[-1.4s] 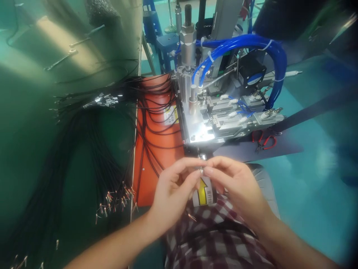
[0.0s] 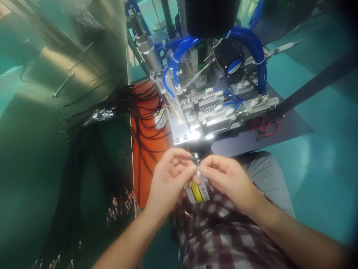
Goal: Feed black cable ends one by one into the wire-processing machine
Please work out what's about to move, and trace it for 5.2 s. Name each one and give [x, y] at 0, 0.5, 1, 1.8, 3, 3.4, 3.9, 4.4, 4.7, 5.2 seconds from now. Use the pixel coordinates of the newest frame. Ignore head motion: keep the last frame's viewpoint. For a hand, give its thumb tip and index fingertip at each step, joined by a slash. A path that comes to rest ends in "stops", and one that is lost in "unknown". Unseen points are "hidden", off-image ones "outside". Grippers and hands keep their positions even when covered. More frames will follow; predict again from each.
black cable with stripped end: [198, 169] [194, 165] [193, 165] [192, 162] [191, 158] [191, 158] [192, 157] [192, 156] stops
left hand: [197, 166]/[189, 157] [193, 166]/[192, 171] [192, 167]/[194, 169] [188, 166]/[191, 165] [183, 163]/[190, 159] [183, 164]/[190, 159] [185, 163]/[191, 158] [186, 161]/[192, 157] [185, 164]/[193, 156] [184, 164]/[193, 156]
right hand: [198, 168]/[203, 177] [200, 161]/[200, 167] [196, 161]/[198, 168] [194, 157]/[197, 162] [198, 153]/[200, 160] [195, 153]/[198, 159] [200, 150]/[201, 156] [197, 151]/[201, 159] stops

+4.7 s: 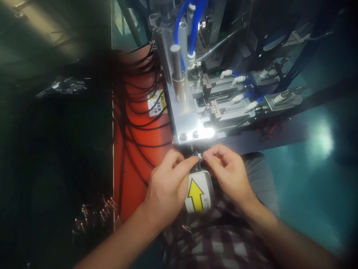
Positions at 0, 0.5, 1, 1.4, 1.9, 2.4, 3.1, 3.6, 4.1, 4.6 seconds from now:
right hand: [203, 153]/[208, 163] [204, 153]/[208, 162] [204, 152]/[209, 162] [204, 152]/[209, 162] [208, 153]/[208, 161] [207, 154]/[208, 160] [206, 153]/[206, 159] [206, 156]/[207, 161] [206, 160]/[207, 160] [207, 160]/[208, 161]

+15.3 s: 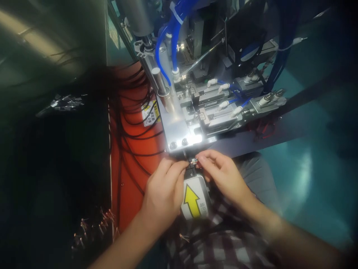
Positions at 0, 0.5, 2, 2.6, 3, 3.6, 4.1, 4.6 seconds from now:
left hand: [181, 172]/[190, 166] [177, 174]/[188, 168] [172, 174]/[181, 171] [173, 174]/[184, 172] [175, 172]/[182, 172] [173, 173]/[182, 170] stops
right hand: [197, 157]/[198, 162] [195, 158]/[200, 165] [196, 159]/[198, 165] [194, 156]/[199, 166] [198, 156]/[200, 167] [202, 158]/[206, 166] [197, 162]/[200, 168] [196, 157]/[200, 167]

